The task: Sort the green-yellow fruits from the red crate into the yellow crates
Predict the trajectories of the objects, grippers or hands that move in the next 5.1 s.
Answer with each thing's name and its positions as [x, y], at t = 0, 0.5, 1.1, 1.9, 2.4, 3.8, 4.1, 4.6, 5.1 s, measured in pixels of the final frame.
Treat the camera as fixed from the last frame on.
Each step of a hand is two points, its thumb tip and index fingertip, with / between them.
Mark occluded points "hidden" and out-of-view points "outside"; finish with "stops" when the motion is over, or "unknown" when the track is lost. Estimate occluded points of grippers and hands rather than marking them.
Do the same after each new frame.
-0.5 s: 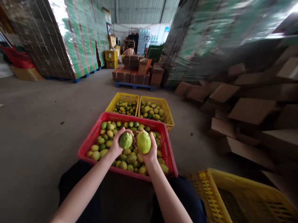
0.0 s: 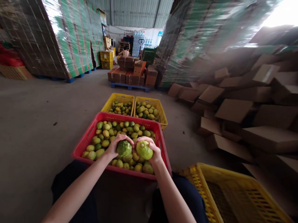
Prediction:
green lemon: [124, 149] [123, 140] [119, 137] [121, 135] [123, 136] [128, 135] [129, 135] [123, 134] [124, 130]
yellow-green lemon: [144, 150] [142, 142] [137, 140] [141, 141] [140, 140] [140, 137] [142, 136] [142, 137] [140, 135]
left hand: [126, 136]/[129, 141] [122, 131]/[122, 133] [114, 131]/[119, 132] [116, 132]/[125, 131] [119, 133]/[125, 133] [129, 140]/[130, 132] [130, 139]/[130, 126] [121, 129]/[125, 125] [121, 125]/[125, 118]
right hand: [145, 139]/[142, 141] [144, 134]/[143, 134] [140, 132]/[135, 136] [144, 137]/[139, 136] [143, 137]/[138, 135] [139, 142]/[140, 134] [138, 138]/[144, 132] [146, 130]/[142, 125] [145, 128]/[143, 123]

